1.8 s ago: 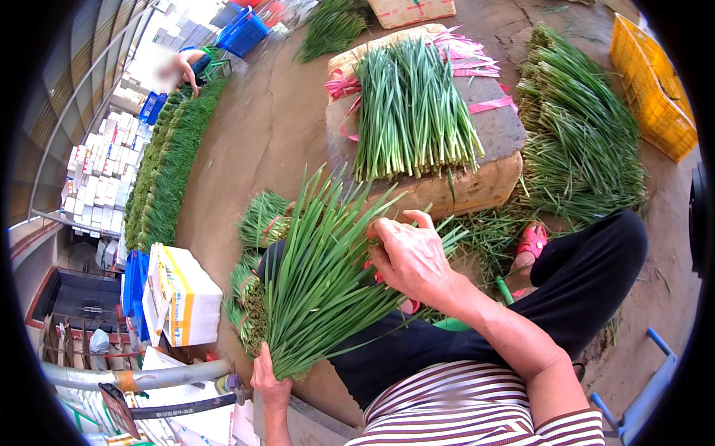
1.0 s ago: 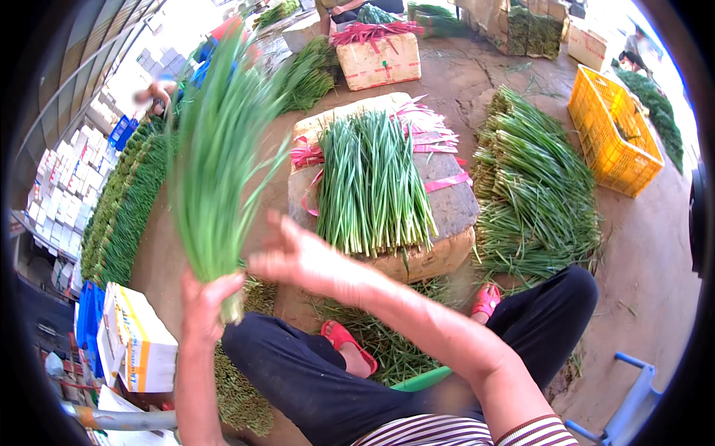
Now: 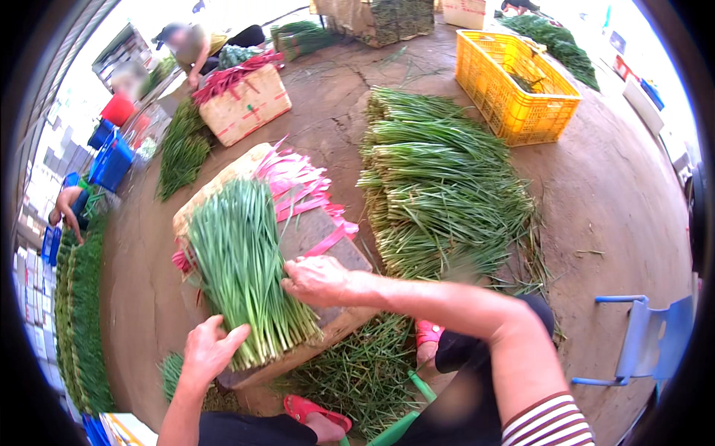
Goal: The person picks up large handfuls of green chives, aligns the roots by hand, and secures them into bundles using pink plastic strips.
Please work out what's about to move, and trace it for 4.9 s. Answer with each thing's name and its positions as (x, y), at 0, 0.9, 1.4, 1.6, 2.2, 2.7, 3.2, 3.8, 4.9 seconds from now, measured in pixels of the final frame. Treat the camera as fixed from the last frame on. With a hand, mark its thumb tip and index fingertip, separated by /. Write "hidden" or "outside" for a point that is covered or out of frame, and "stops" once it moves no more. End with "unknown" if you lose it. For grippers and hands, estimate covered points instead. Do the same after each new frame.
bunch of green chives with brown ends: (430, 169) (432, 172) (438, 172) (445, 175) (462, 163) (430, 156) (250, 311) (291, 182) (248, 164)
left hand: (241, 337)/(223, 325) (375, 159)/(371, 166) (391, 159)/(397, 167) (397, 165)/(396, 160) (394, 200)/(397, 196) (361, 179)/(440, 190) (253, 361)/(263, 288) (346, 266)/(258, 189) (274, 201)/(230, 164)
right hand: (288, 284)/(298, 274) (408, 174)/(398, 147) (403, 180)/(397, 153) (413, 170)/(411, 148) (454, 140)/(462, 131) (410, 247)/(404, 230) outside (289, 250)/(268, 164) (216, 136)/(205, 119)

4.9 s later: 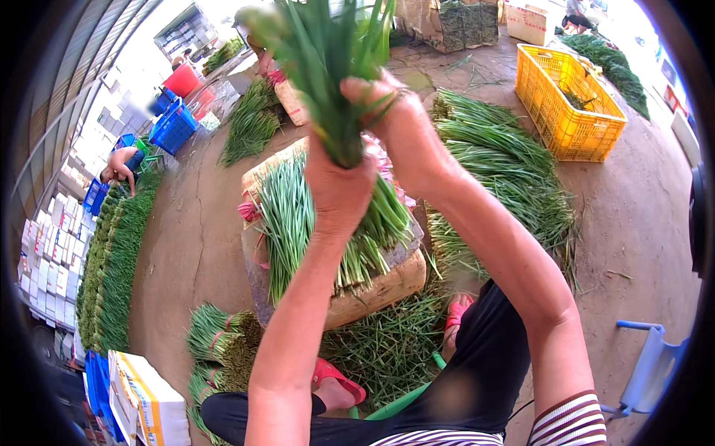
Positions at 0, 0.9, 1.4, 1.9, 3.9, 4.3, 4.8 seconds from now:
bunch of green chives with brown ends: (344, 123) (256, 370) (255, 361) (257, 362) (262, 361) stops
left hand: (365, 147)/(338, 115) (206, 388)/(211, 380) (205, 381)/(212, 372) (212, 384)/(215, 372) (217, 385)/(223, 374) (220, 381)/(225, 368) (222, 383)/(226, 365)
right hand: (351, 85)/(333, 78) (311, 377)/(313, 355) (309, 367)/(302, 365) (319, 353)/(323, 352) (321, 353)/(324, 341) (318, 366)/(319, 360) (317, 356)/(323, 348)

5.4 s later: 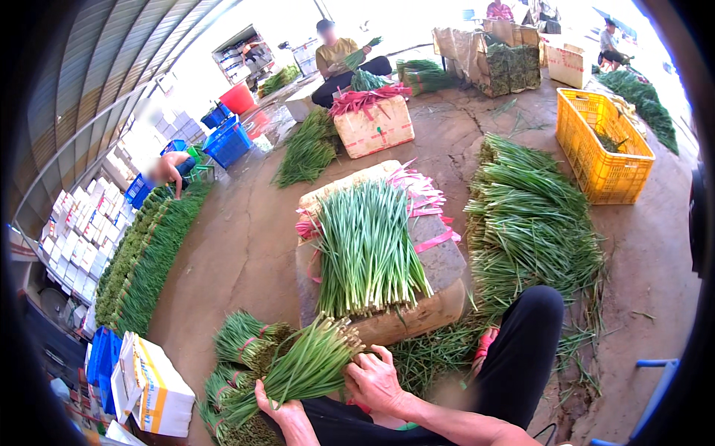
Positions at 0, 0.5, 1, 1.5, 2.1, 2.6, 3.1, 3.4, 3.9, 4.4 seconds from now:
bunch of green chives with brown ends: (299, 366) (285, 364) (293, 362) (307, 368) (295, 367) (300, 367) (305, 371) (290, 367) (305, 369) (301, 367)
left hand: (255, 382)/(264, 369) (240, 385)/(247, 372) (244, 381)/(251, 370) (252, 379)/(262, 366) (243, 385)/(250, 371) (248, 384)/(257, 372) (251, 380)/(262, 373) (240, 385)/(246, 374) (249, 383)/(257, 379) (248, 381)/(256, 374)
right hand: (350, 379)/(349, 372) (379, 356)/(375, 352) (341, 420)/(340, 419) (364, 360)/(365, 353) (391, 340)/(396, 335) (348, 366)/(354, 359) (351, 367)/(350, 353) (366, 368)/(359, 367) (370, 347)/(371, 348) (360, 365)/(363, 363)

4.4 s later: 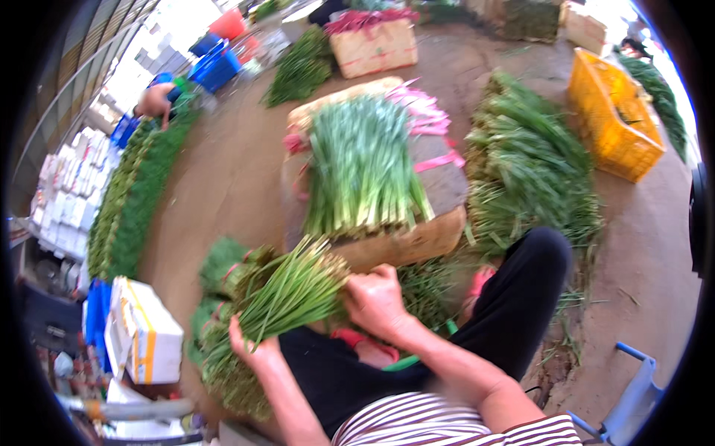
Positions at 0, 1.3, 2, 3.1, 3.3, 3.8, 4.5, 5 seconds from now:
bunch of green chives with brown ends: (286, 297) (286, 296) (286, 296) (252, 319) (255, 325) (270, 332) (281, 331) (278, 332)
left hand: (230, 316)/(239, 308) (229, 318)/(235, 311) (231, 319)/(238, 314) (199, 341)/(184, 320) (205, 346)/(187, 321) (220, 344)/(203, 310) (237, 340)/(219, 304) (234, 342)/(216, 306)
right hand: (348, 296)/(352, 293) (341, 329)/(337, 336) (346, 303)/(344, 299) (376, 282)/(379, 275) (364, 286)/(364, 279) (363, 284)/(366, 283) (329, 304)/(328, 304) (350, 281)/(350, 288)

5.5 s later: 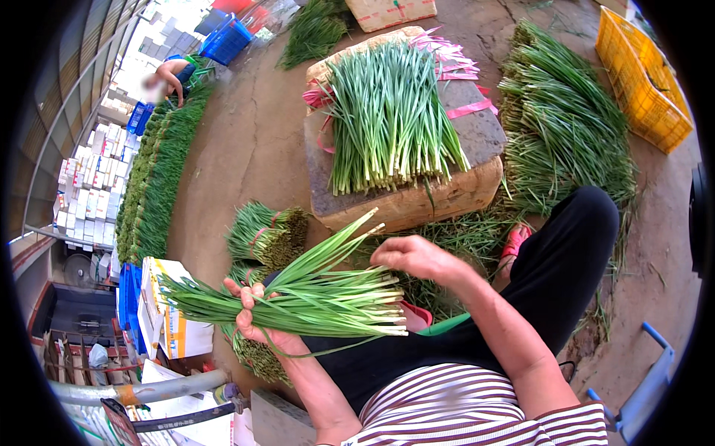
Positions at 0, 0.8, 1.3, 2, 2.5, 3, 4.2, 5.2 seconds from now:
bunch of green chives with brown ends: (299, 299) (293, 297) (293, 298) (278, 303) (284, 301) (284, 298) (279, 288) (295, 286)
left hand: (245, 316)/(226, 281) (243, 313)/(223, 281) (240, 313)/(222, 283) (230, 327)/(198, 301) (240, 325)/(209, 291) (228, 318)/(207, 300) (231, 309)/(229, 300) (243, 295)/(246, 292)
right hand: (381, 258)/(382, 258) (398, 246)/(392, 237) (384, 258)/(374, 257) (373, 289)/(373, 284) (364, 283)/(357, 285) (381, 267)/(375, 271) (410, 238)/(408, 220) (362, 270)/(368, 259)

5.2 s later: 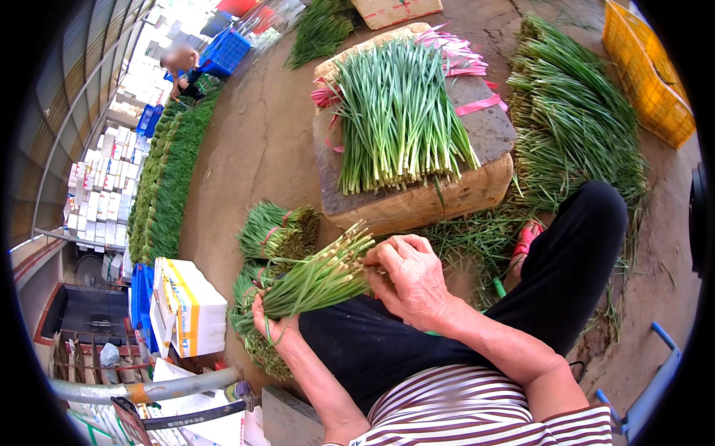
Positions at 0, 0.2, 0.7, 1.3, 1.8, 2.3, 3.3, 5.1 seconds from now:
bunch of green chives with brown ends: (307, 284) (309, 286) (305, 287) (264, 283) (233, 224) (261, 265) (304, 271) (309, 270)
left hand: (256, 294)/(258, 291) (254, 296)/(257, 293) (249, 297)/(247, 290) (247, 270)/(237, 266) (256, 208)/(238, 208) (210, 277)/(214, 274) (246, 289)/(250, 280) (256, 291)/(262, 279)
right hand: (373, 270)/(378, 259) (386, 255)/(390, 250) (387, 255)/(385, 258) (423, 249)/(423, 243) (426, 269)/(426, 262) (403, 252)/(405, 245) (378, 247)/(381, 244) (344, 266)/(342, 266)

